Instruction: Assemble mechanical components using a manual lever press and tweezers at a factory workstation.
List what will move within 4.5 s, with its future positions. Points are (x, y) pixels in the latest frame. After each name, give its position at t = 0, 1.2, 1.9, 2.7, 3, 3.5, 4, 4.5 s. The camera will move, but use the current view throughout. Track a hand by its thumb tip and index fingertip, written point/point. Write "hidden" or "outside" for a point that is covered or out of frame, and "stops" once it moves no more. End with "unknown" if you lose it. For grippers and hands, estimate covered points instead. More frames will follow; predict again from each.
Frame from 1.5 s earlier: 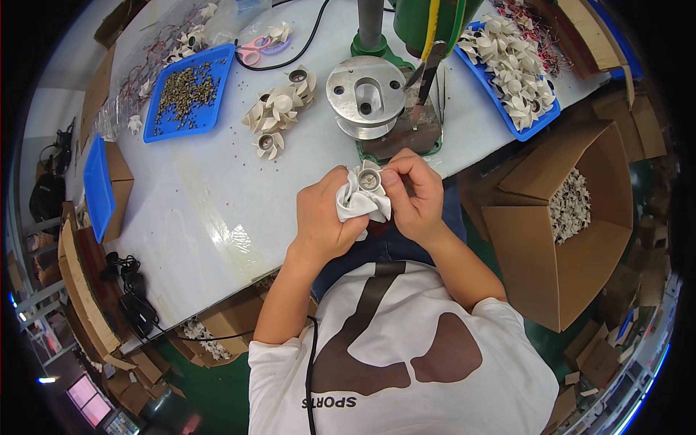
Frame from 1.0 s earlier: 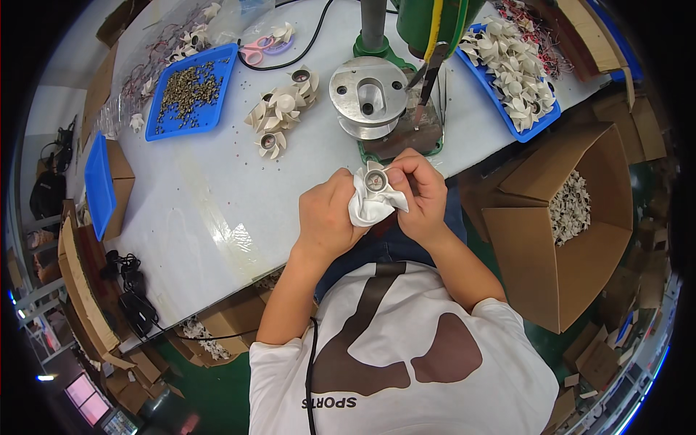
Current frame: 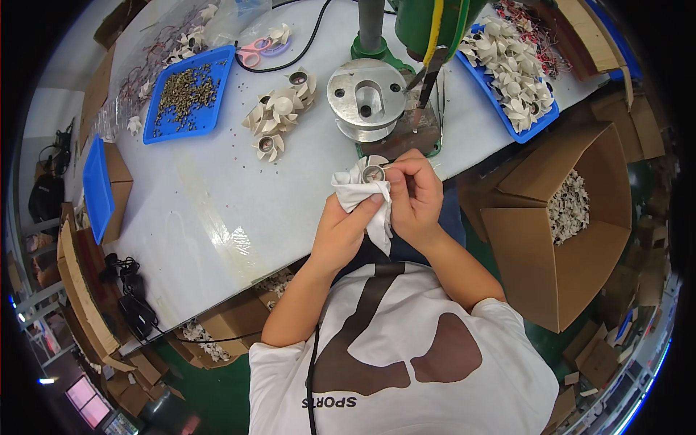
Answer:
white cloth: (364, 200) (363, 199) (355, 194) (376, 192) (376, 185) (384, 173) (395, 177) (402, 183)
white plastic fan impeller: (373, 175) (373, 172) (373, 174) (380, 156) (387, 151) (391, 141) (406, 145) (421, 155)
metal tweezers with yellow and green wires: (424, 78) (424, 78) (424, 78) (424, 78) (424, 78) (424, 78) (437, 106) (439, 125)
left hand: (376, 200)/(385, 185) (371, 202)/(378, 175) (373, 196)/(379, 164) (376, 181)/(384, 158) (382, 178)/(391, 153) (386, 165)/(394, 143) (393, 170)/(403, 151) (408, 181)/(419, 158)

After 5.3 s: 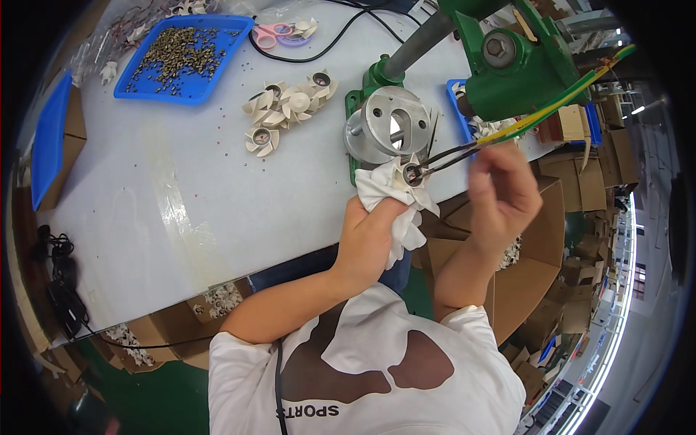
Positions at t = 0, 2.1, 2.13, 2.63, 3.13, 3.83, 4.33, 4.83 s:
white cloth: (391, 202) (386, 206) (386, 206) (373, 192) (381, 192) stops
white plastic fan impeller: (412, 174) (406, 181) (406, 181) (393, 166) (401, 169) stops
metal press lever with red knob: hidden (575, 196) (575, 196) (563, 189) (569, 188) (582, 193) (594, 195) (598, 196)
left hand: (403, 204)/(411, 183) (387, 210)/(395, 189) (387, 209)/(395, 190) (378, 196)/(384, 177) (383, 196)/(391, 178) (384, 196)/(393, 180) (383, 191)/(400, 188) (383, 199)/(391, 180)
right hand: (463, 174)/(477, 150) (553, 326)/(548, 316) (551, 324)/(546, 315) (536, 308)/(528, 307) (540, 312)/(536, 307) (562, 331)/(560, 319) (586, 342)/(583, 327) (593, 342)/(588, 327)

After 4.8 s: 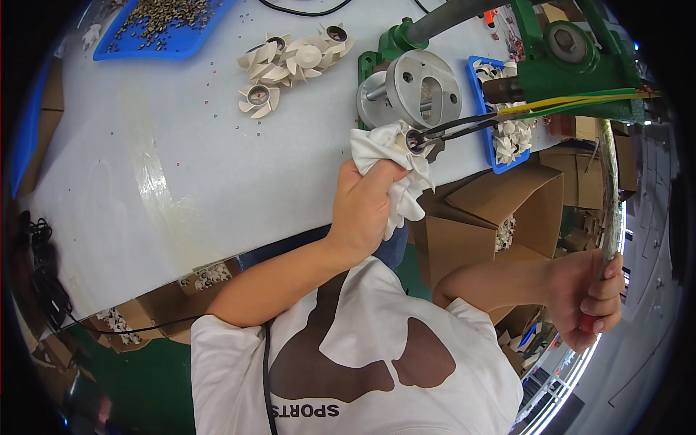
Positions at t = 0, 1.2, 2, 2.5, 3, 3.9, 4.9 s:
white cloth: (391, 163) (391, 164) (393, 165) (393, 164) (394, 164) (393, 163) (372, 208)
white plastic fan impeller: (415, 140) (415, 140) (415, 139) (415, 138) (415, 137) (416, 138) (393, 170)
metal press lever with red knob: (611, 200) (620, 199) (630, 198) (633, 198) (634, 196) (637, 196) hidden
left hand: (393, 172)/(402, 152) (395, 169)/(405, 153) (396, 168)/(406, 153) (397, 167)/(410, 153) (396, 166)/(412, 153) (396, 166)/(407, 151) (370, 199)/(381, 177)
right hand: (590, 344)/(588, 329) (609, 342)/(604, 333) (627, 345)/(623, 334) (630, 345)/(626, 333) (634, 344)/(629, 331) (640, 342)/(636, 330) unknown

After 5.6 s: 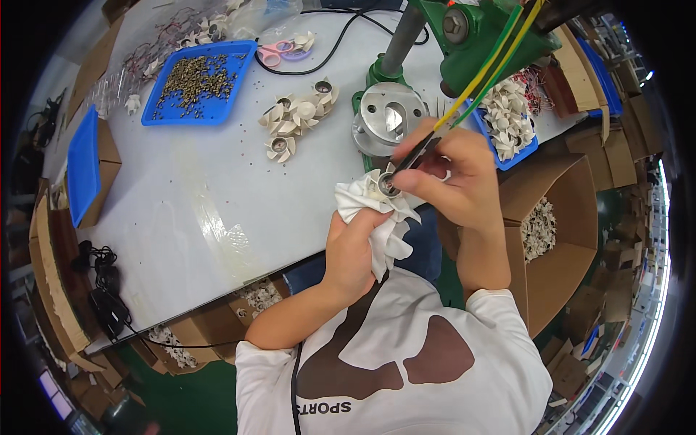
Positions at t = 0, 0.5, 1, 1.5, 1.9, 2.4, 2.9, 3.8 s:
white cloth: (375, 215) (360, 214) (313, 198) (317, 219) (352, 212) (180, 153) (193, 155) (193, 155)
white plastic fan impeller: (389, 184) (374, 186) (301, 141) (340, 144) stops
white plastic fan impeller: hidden hidden hidden hidden (486, 103) (443, 177) (400, 183) (386, 183)
metal tweezers with yellow and green wires: (415, 153) (420, 169) (426, 121) stops
left hand: (375, 215)/(381, 191) (360, 209)/(367, 184) (300, 173)/(322, 167) (315, 226)/(333, 201) (350, 223)/(358, 188) (189, 150)/(175, 137) (377, 213)/(375, 211) (371, 190)/(380, 199)
right hand: (398, 176)/(406, 146) (380, 182)/(389, 165) (435, 161)/(438, 141) (477, 100)/(480, 97) (495, 116)/(495, 115) (456, 179)/(457, 181) (412, 188)/(413, 189) (416, 182)/(416, 177)

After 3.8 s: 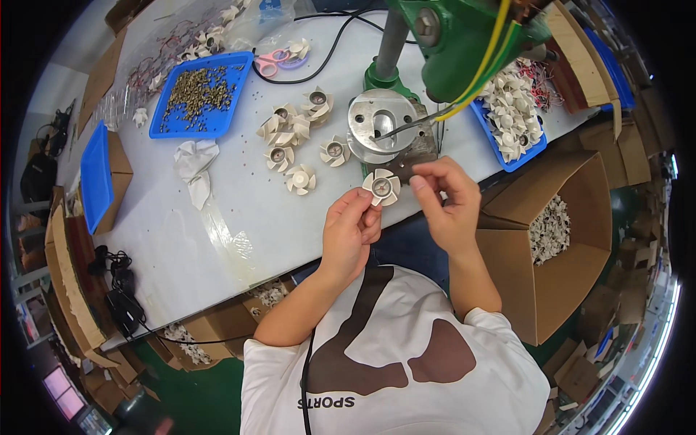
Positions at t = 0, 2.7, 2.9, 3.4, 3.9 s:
white plastic fan impeller: (382, 187) (395, 177) (395, 172) (392, 165) (393, 164)
metal press lever with red knob: hidden (644, 114) (599, 151) (595, 145) (587, 140)
left hand: (366, 195)/(376, 204) (379, 190)/(389, 195) (382, 187)/(390, 192) (378, 180)/(387, 183) (380, 178)/(391, 183)

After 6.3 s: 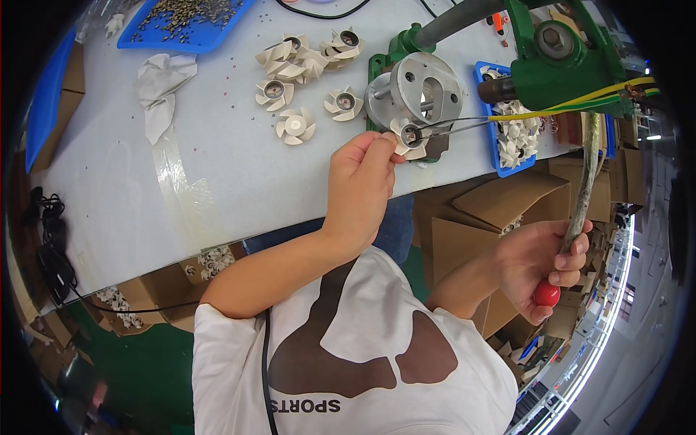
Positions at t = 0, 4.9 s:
metal press lever with red knob: (587, 178) (627, 190)
right hand: (547, 315)/(550, 285) (603, 364)/(626, 310)

